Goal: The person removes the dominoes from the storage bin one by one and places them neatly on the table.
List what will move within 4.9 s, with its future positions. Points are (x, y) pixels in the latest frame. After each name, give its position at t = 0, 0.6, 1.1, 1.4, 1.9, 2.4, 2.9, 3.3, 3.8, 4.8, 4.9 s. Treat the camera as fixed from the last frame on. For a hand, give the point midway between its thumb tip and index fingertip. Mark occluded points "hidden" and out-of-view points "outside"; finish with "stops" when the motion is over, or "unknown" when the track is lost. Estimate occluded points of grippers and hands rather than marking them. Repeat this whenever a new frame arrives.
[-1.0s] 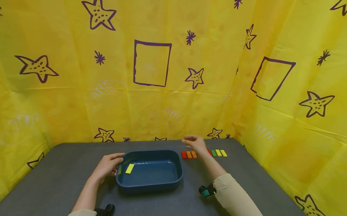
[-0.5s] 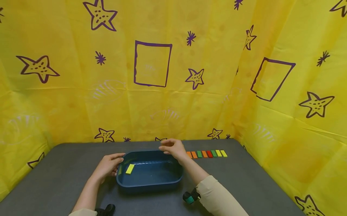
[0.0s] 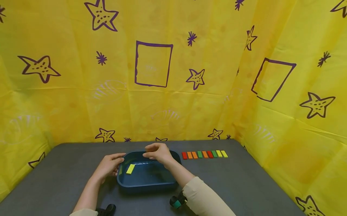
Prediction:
yellow domino: (131, 169) (131, 169) (131, 169) (130, 169) (130, 170) (130, 170) (131, 166) (134, 157) (149, 147) (194, 141) (199, 141)
right hand: (142, 153) (130, 161) (128, 169) (127, 171) (126, 173) (127, 173) (127, 169) (131, 157) (147, 147) (194, 140) (199, 141)

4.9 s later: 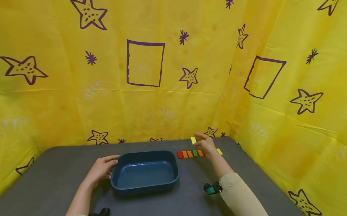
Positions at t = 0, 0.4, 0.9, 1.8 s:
yellow domino: (194, 140) (213, 144) (225, 148) (225, 149)
right hand: (193, 140) (213, 143) (226, 148) (227, 151)

